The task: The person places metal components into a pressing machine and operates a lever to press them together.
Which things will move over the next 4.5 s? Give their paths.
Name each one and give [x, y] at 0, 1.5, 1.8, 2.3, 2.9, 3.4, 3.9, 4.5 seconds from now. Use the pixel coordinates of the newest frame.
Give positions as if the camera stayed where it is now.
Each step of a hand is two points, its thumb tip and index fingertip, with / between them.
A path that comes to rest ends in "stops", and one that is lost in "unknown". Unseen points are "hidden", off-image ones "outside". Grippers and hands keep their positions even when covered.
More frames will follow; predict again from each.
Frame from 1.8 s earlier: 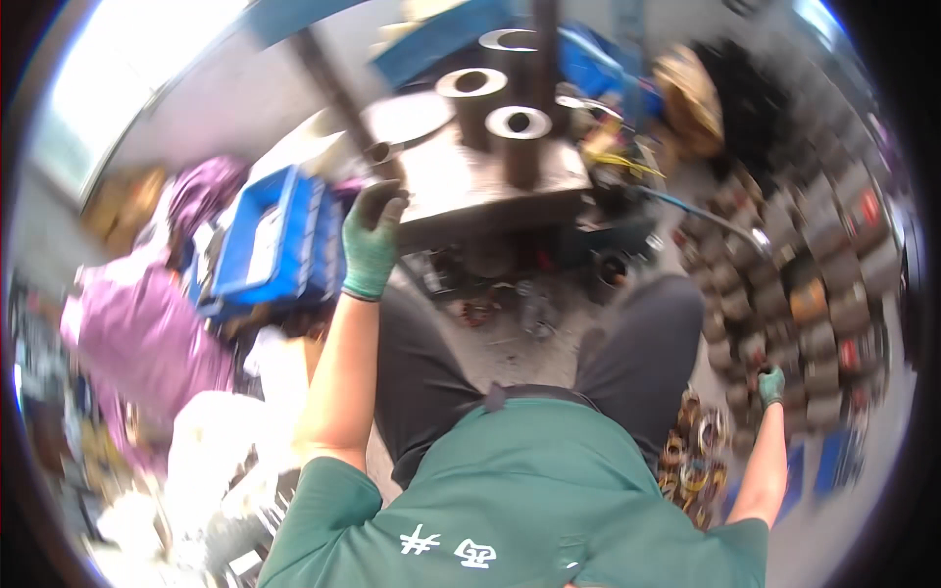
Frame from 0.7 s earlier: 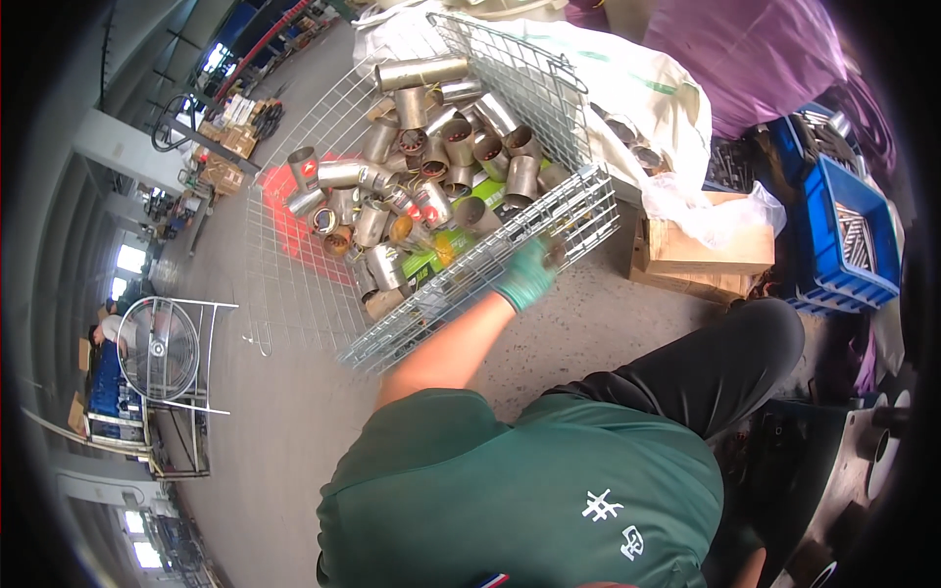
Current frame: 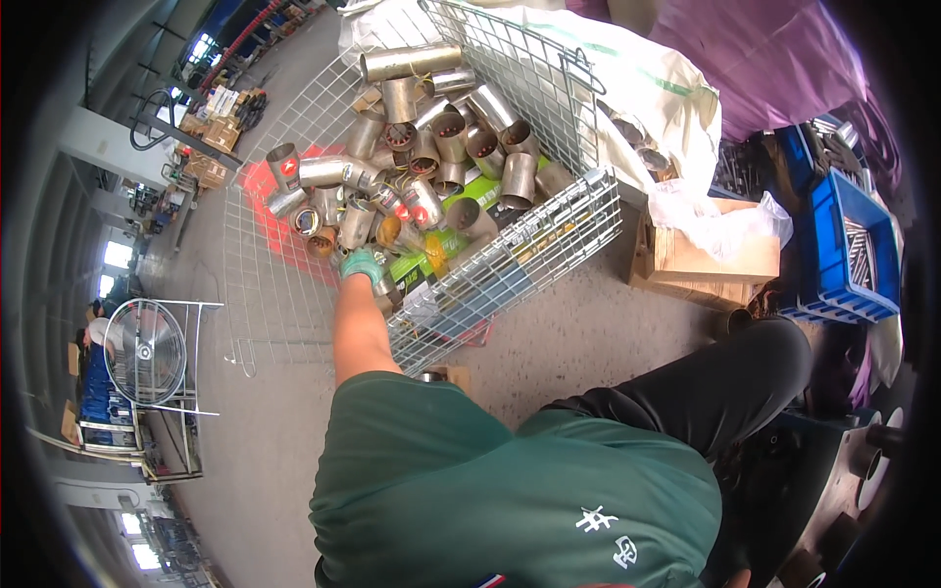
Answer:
steel motor housing with red label: [382, 285] hidden [466, 244] [447, 249] [446, 218] [575, 241] [673, 351] [696, 348]
dull steel motor housing: [470, 219] [470, 219] [470, 219] [470, 219] [436, 180] [592, 179] [666, 307] [682, 318]
left hand: [380, 267]/[369, 250] [466, 247]/[471, 232] [455, 256]/[465, 252] [440, 245]/[441, 221] [419, 197]/[411, 195] [532, 194]/[538, 186] [674, 332]/[678, 325] [677, 303]/[679, 286]
right hand: [715, 451]/[714, 448] [710, 442]/[711, 438] [708, 445]/[709, 440] [707, 440]/[709, 434] [705, 424]/[708, 416] [736, 529]/[743, 522] [705, 578]/[706, 575] [729, 552]/[729, 546]

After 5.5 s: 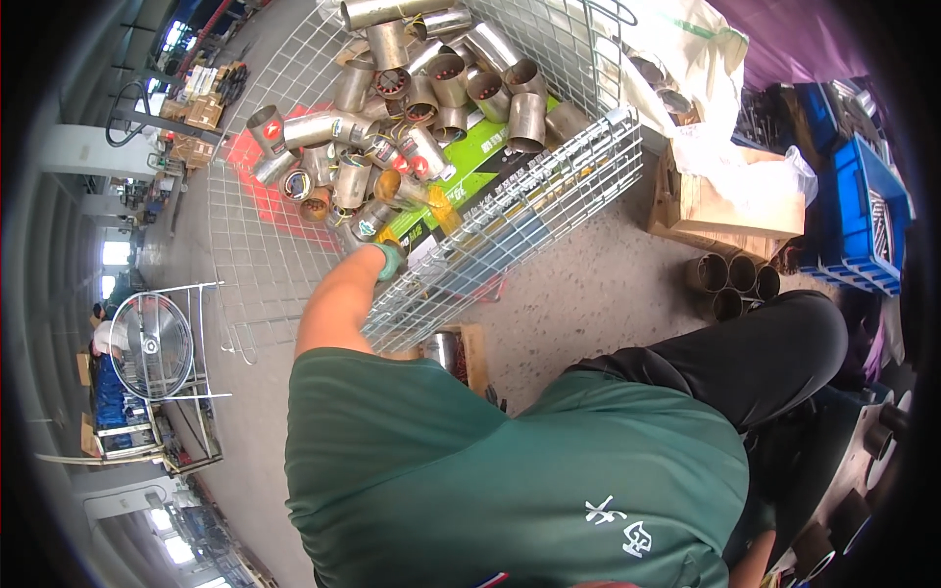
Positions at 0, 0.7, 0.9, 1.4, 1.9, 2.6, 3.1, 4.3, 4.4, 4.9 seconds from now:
motor housing with blue, red and yellow wires: hidden [390, 219] [390, 122] [658, 288] [689, 303] [689, 303] [689, 303] [689, 303] [689, 303] hidden
motor housing with yellow wires: hidden [345, 193] [316, 123] [644, 225] [670, 252] stops
shiny steel motor housing with stator: [445, 354] [445, 354] [445, 354] hidden hidden [422, 359] [448, 354] [475, 362] [466, 359] [576, 278]
left hand: [395, 278]/[401, 271] [372, 234]/[360, 212] [377, 156]/[351, 134] [625, 292]/[631, 268] [644, 301]/[661, 287] [430, 354]/[408, 335] [441, 355]/[430, 355] [468, 300]/[462, 272] [451, 353]/[446, 328] [529, 271]/[532, 238]
right hand: [755, 480]/[754, 479] [757, 497]/[755, 496] [761, 495]/[759, 493] [746, 515]/[747, 510] [727, 532]/[726, 528] [747, 517]/[748, 511] [740, 531]/[742, 525] [744, 521]/[740, 520] [746, 513]/[744, 512] [756, 501]/[762, 495]

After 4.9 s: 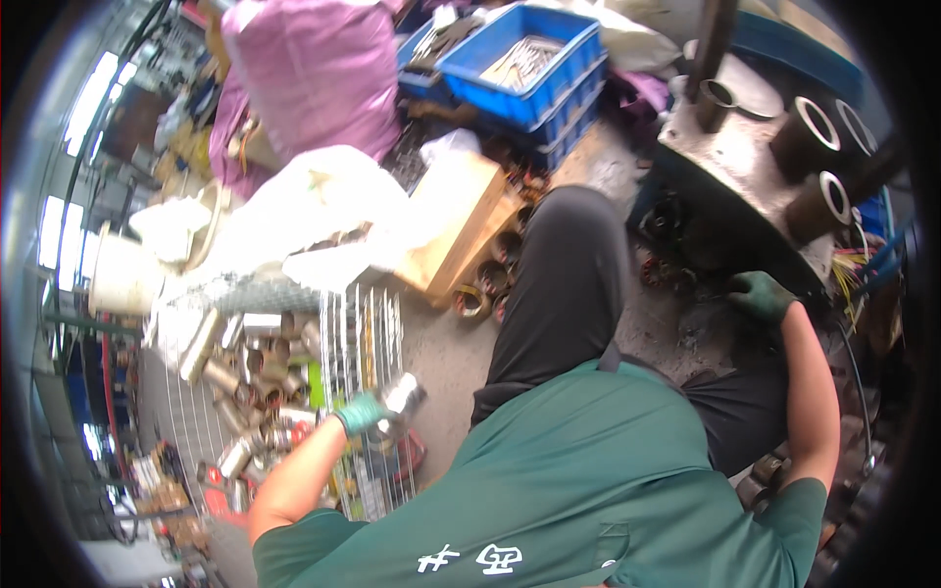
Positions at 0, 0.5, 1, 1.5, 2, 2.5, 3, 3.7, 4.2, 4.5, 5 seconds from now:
shiny steel motor housing with stator: [397, 403] [803, 109] [830, 226] [828, 219] [832, 258] [869, 226] [844, 125] [828, 115] [827, 117] [816, 112] [818, 105]
left hand: [398, 421]/[388, 400] [785, 162]/[767, 83] [771, 269]/[792, 197] [772, 261]/[808, 199] [775, 163]/[778, 161] [747, 285]/[774, 276] [741, 288]/[754, 281] [740, 299]/[753, 293] [737, 300]/[748, 292] [735, 305]/[745, 292] [730, 297]/[742, 287]
right hand: [733, 297]/[734, 286] [788, 264]/[800, 215] [785, 286]/[852, 234] [784, 267]/[847, 216] [864, 285]/[848, 245] [898, 273]/[883, 230] unknown

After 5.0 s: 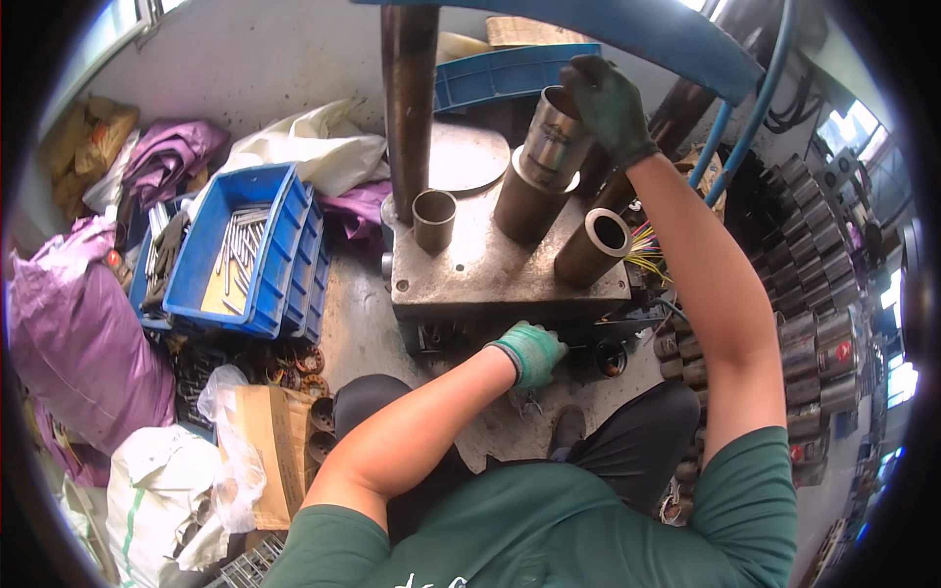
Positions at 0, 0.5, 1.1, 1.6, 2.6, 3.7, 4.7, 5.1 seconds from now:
thick-walled steel sleeve: [593, 248] [593, 248] [593, 248] [580, 247] [603, 60] [656, 106] stops
small thin-walled steel tube: [434, 220] [434, 220] [434, 220] [434, 220] [434, 220] [414, 213] [583, 33] [577, 27]
blue press lever with metal knob: [724, 346] [715, 346] [723, 292] [731, 298] hidden [739, 341] [706, 368] [701, 365]
left hand: [542, 380]/[548, 358] [546, 376]/[552, 350] [548, 310]/[544, 276] [589, 271]/[562, 227] [563, 63]/[519, 23] [439, 223]/[389, 211] [583, 67]/[533, 36] [579, 59]/[523, 29]
right hand: [559, 78]/[571, 69] [751, 368]/[757, 352] [786, 254]/[792, 254] [792, 266]/[799, 263] [786, 272]/[789, 270] [757, 355]/[767, 323] [699, 447]/[705, 445] [695, 437]/[703, 439]

